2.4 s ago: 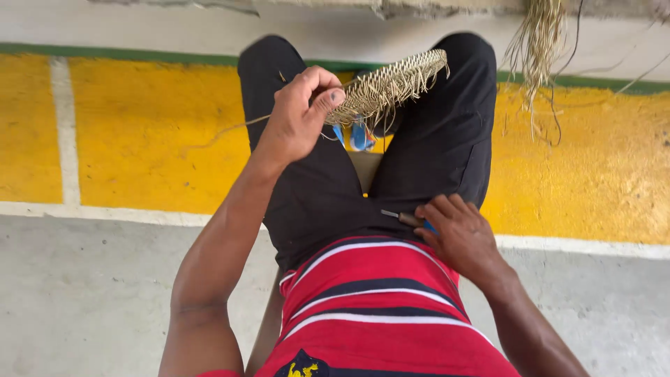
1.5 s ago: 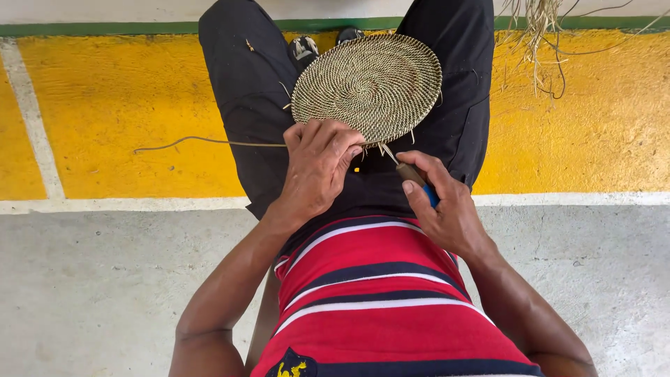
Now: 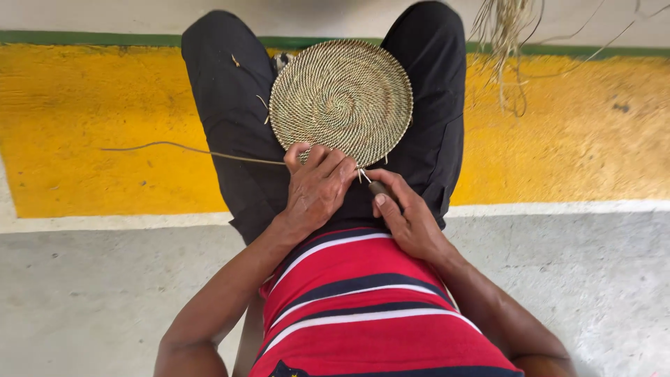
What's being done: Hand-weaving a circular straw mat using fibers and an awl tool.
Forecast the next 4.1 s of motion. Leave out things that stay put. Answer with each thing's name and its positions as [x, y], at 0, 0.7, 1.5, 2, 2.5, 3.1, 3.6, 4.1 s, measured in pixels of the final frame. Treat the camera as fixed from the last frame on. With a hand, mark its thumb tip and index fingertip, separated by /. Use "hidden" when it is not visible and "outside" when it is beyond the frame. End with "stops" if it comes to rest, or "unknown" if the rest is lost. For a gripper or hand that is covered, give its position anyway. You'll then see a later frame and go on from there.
round woven straw mat: [341, 104] [338, 114] [342, 119] [332, 102] stops
awl with blue and wood handle: [377, 188] [389, 198] stops
long pale straw strand: hidden hidden outside outside [360, 132] [352, 137] [335, 186] [320, 207]
left hand: [356, 171]/[354, 166] [356, 188]/[358, 170] [347, 173]/[343, 161] [344, 134]/[341, 121] [348, 108]/[358, 107] [220, 18]/[235, 24] [344, 122]/[344, 127] [323, 126]/[331, 132]
right hand: [381, 195]/[372, 172] outside outside outside [377, 159]/[377, 158] [452, 217]/[449, 216] [343, 107]/[342, 90] outside

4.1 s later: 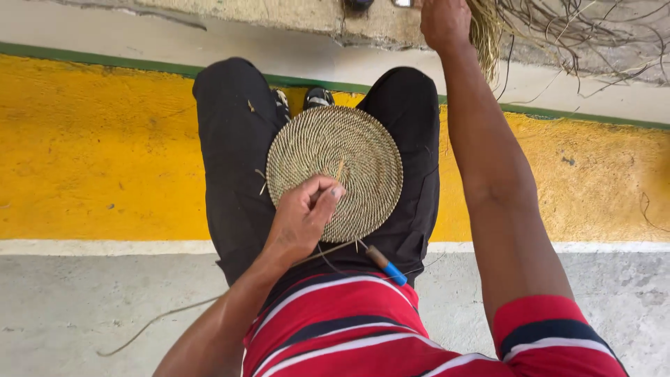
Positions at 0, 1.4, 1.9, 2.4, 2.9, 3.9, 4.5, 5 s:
long pale straw strand: [333, 266] [367, 268] [370, 266] [379, 262] [382, 263] [383, 257] [389, 253] [392, 252]
small wooden-handled knife: [419, 3] [388, 201] [383, 193] [382, 189] [385, 189] [411, 201] [440, 165] [397, 193]
left hand: [339, 190]/[343, 194] [358, 206]/[352, 210] [351, 203]/[347, 198] [356, 209]/[353, 202] [354, 210]/[353, 203] [354, 215]/[351, 224] [348, 208]/[350, 221] [342, 211]/[344, 225]
right hand: [430, 1]/[432, 4] [373, 195]/[368, 191] [383, 190]/[372, 182] [373, 192]/[368, 180] [376, 192]/[370, 181] [391, 194]/[383, 188] [406, 168]/[403, 158] [383, 202]/[377, 185]

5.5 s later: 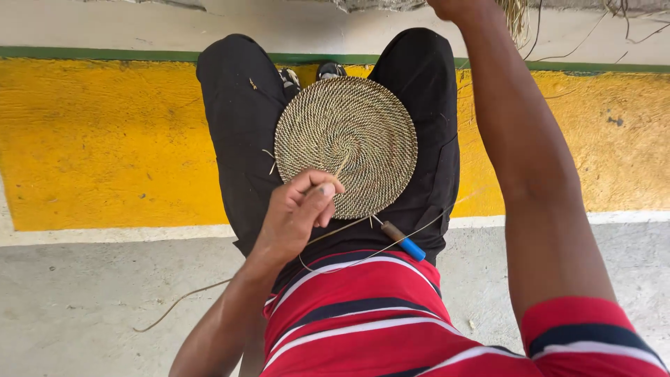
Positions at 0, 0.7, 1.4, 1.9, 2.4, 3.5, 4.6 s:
round woven straw mat: [345, 148] [348, 132] [351, 130] [353, 122] [344, 117] [344, 123] [351, 118]
awl with blue and wood handle: [400, 240] [400, 240] [400, 240] [397, 220] [390, 214] [397, 227] [397, 227]
long pale straw strand: [382, 250] [398, 234] [434, 161] [395, 184] [323, 249] [422, 249] [416, 252]
left hand: [328, 187]/[338, 191] [365, 189]/[371, 173] [356, 208]/[357, 199] [362, 186]/[357, 179] [354, 166]/[356, 163] [352, 175]/[351, 164] [354, 192]/[356, 181]

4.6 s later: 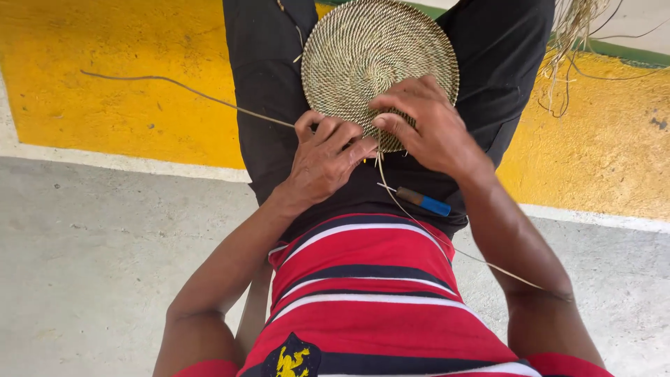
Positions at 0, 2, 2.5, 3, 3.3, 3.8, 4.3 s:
round woven straw mat: [380, 74] [374, 82] [376, 84] [373, 80] [372, 91] [366, 90] [382, 86]
long pale straw strand: [429, 232] [385, 66] [416, 94] [468, 141] [527, 194] [489, 172] [391, 242]
left hand: [372, 158]/[377, 147] [362, 158]/[370, 155] [368, 164]/[370, 154] [373, 158]/[372, 142] [388, 144]/[386, 120] [380, 144]/[384, 118] [358, 145]/[383, 135]
right hand: [383, 117]/[384, 107] [553, 82]/[556, 78] unknown

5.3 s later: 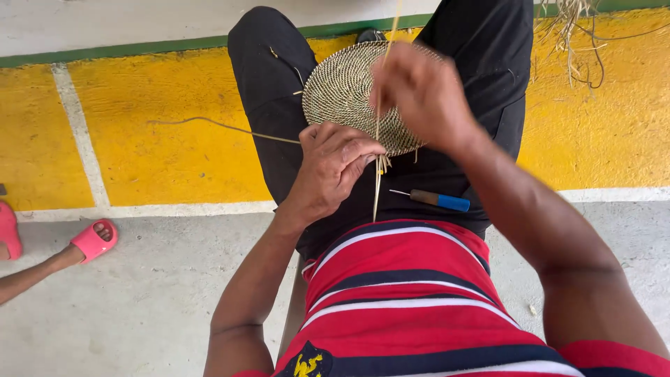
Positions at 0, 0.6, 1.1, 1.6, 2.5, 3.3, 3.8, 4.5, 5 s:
long pale straw strand: [379, 115] [374, 84] [368, 44] [481, 150] [383, 246] [415, 210] [400, 318] [391, 45] [375, 36]
left hand: [371, 159]/[382, 151] [364, 164]/[378, 154] [361, 140]/[372, 129] [358, 135]/[371, 121] [360, 164]/[374, 149] [362, 162]/[374, 150] [364, 172]/[380, 163] [371, 134]/[380, 129] [366, 136]/[374, 130]

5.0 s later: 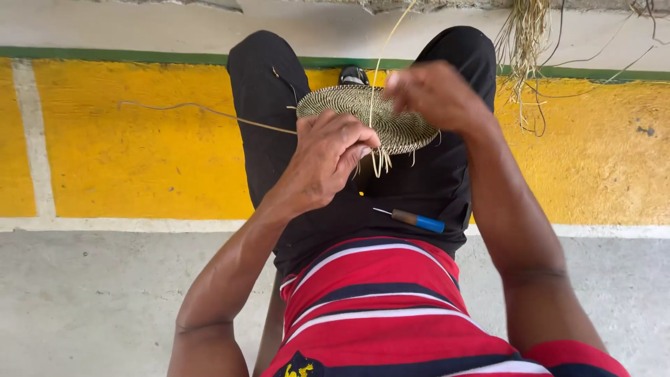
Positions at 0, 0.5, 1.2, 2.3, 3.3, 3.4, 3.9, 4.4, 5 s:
round woven straw mat: [368, 118] [375, 111] [380, 123] [360, 152] [370, 140] [371, 141] [364, 144] [332, 104] [369, 118]
long pale straw strand: [377, 68] [370, 76] [336, 41] [325, 142] [325, 142] [325, 142] [325, 142] [335, 51] [424, 31]
left hand: [366, 152]/[375, 146] [368, 150]/[374, 144] [380, 132]/[388, 113] [340, 209]/[362, 207] [304, 209]/[293, 200] [304, 206]/[293, 201] [310, 185]/[301, 176] [366, 134]/[353, 115] [382, 152]/[375, 149]
right hand: [397, 68]/[399, 76] [376, 18]/[388, 30] [392, 149]/[387, 129] [384, 216]/[374, 202] [382, 223]/[364, 213] [378, 222]/[361, 211] [375, 220]/[354, 211] [360, 139]/[360, 118] [408, 85]/[385, 77]

